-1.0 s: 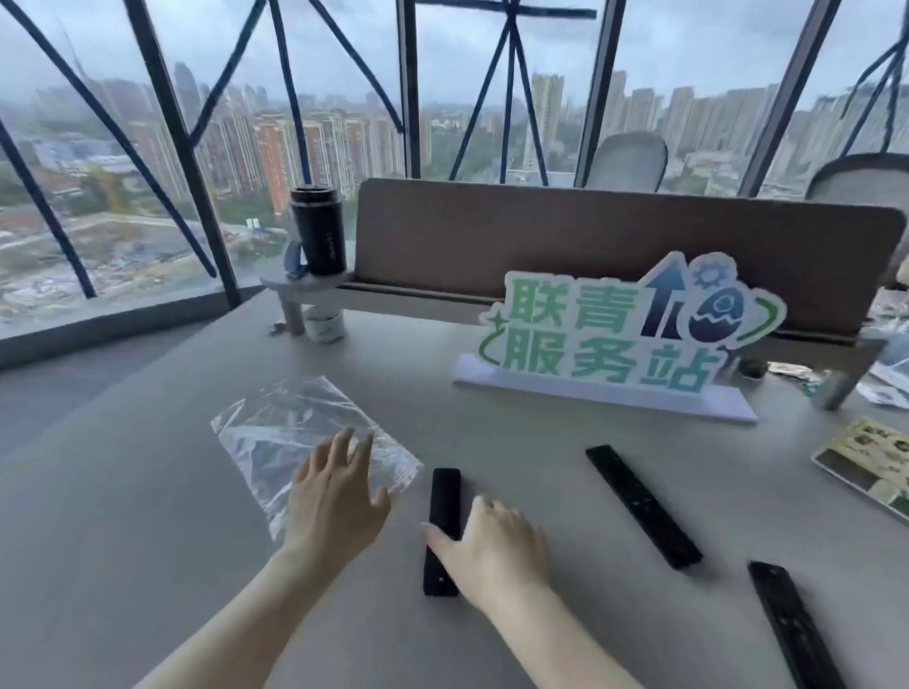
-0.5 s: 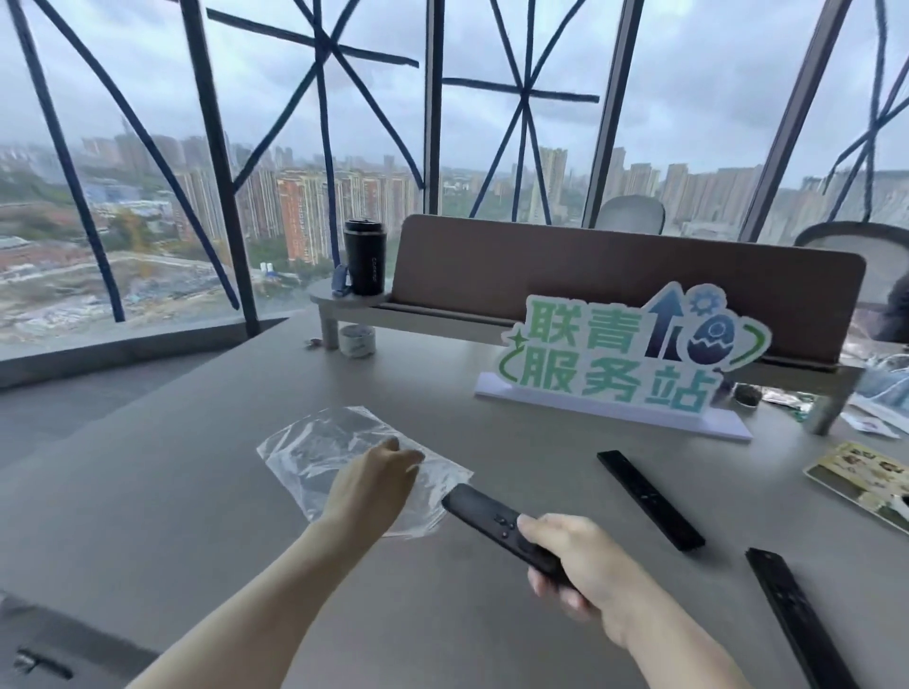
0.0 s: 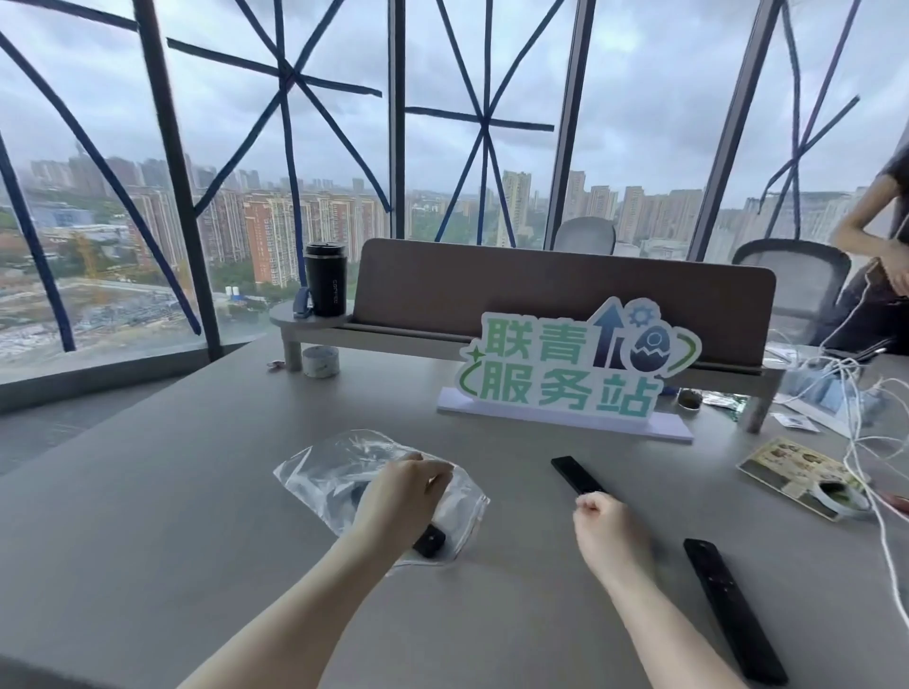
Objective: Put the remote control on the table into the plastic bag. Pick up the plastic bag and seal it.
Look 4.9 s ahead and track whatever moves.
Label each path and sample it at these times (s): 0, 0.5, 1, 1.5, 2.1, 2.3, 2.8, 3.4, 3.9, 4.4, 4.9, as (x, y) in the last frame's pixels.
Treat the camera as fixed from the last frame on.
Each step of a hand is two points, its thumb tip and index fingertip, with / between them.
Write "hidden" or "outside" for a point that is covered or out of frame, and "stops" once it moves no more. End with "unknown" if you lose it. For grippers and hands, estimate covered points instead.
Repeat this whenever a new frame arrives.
clear plastic zip bag: (381, 494) (406, 489) (439, 505) (441, 522) (433, 523) (436, 529) (480, 477) (549, 531) (573, 535) (571, 532) (549, 520)
black remote control: (401, 519) (401, 519) hidden hidden hidden hidden hidden (526, 585) (537, 601) (519, 617) (499, 612)
black remote control: (594, 496) (612, 513) (503, 539) (503, 539) hidden hidden hidden (515, 619) (539, 618) (527, 614) (505, 606)
black remote control: (733, 608) (733, 608) (733, 608) (732, 604) (492, 540) (492, 540) (490, 503) (565, 615) (587, 610) (575, 607) (552, 602)
left hand: (447, 471)/(452, 478) (480, 466)/(484, 472) (514, 461)/(517, 454) (500, 503)/(509, 495) (479, 501)/(488, 498) (477, 537)/(484, 534) (402, 433)/(422, 412) (455, 411)/(455, 406) (525, 386)/(530, 394) (538, 376)/(542, 393) (498, 364)/(507, 378)
right hand: (586, 508)/(573, 508) (628, 520)/(627, 540) (552, 537)/(537, 559) (726, 631)/(757, 651) (564, 551)/(548, 551) (517, 544)/(526, 514) (574, 440)/(540, 439) (639, 381)/(612, 374) (573, 378)/(574, 349) (545, 377)/(551, 387) (567, 365)/(569, 380)

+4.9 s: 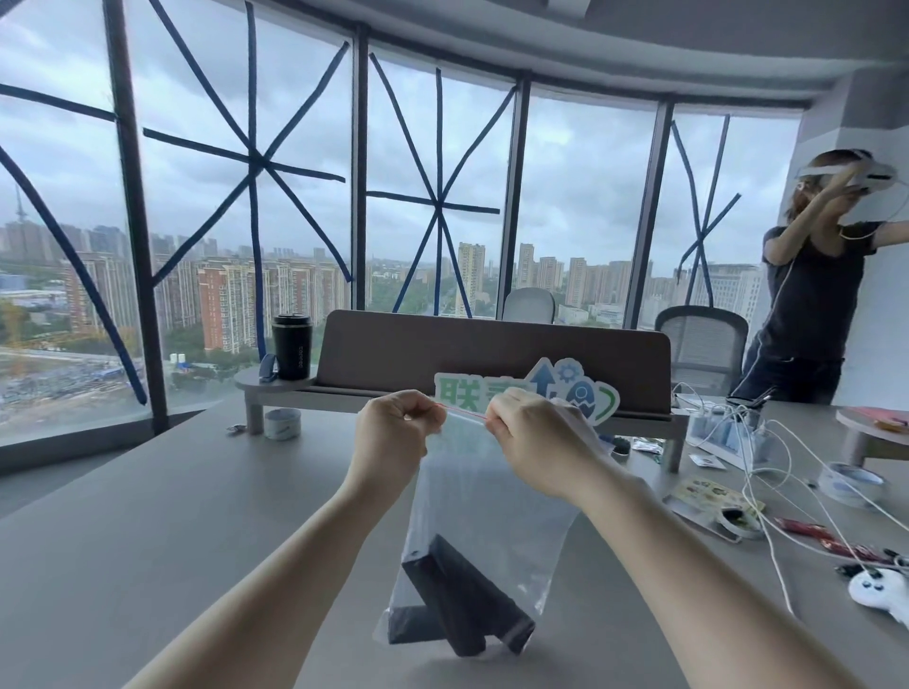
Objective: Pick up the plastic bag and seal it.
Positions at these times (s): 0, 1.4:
clear plastic zip bag: (480, 533) (334, 409)
black remote control: (480, 592) (341, 443)
left hand: (438, 411)/(444, 421) (275, 364)/(279, 356)
right hand: (488, 409)/(492, 421) (381, 351)/(387, 370)

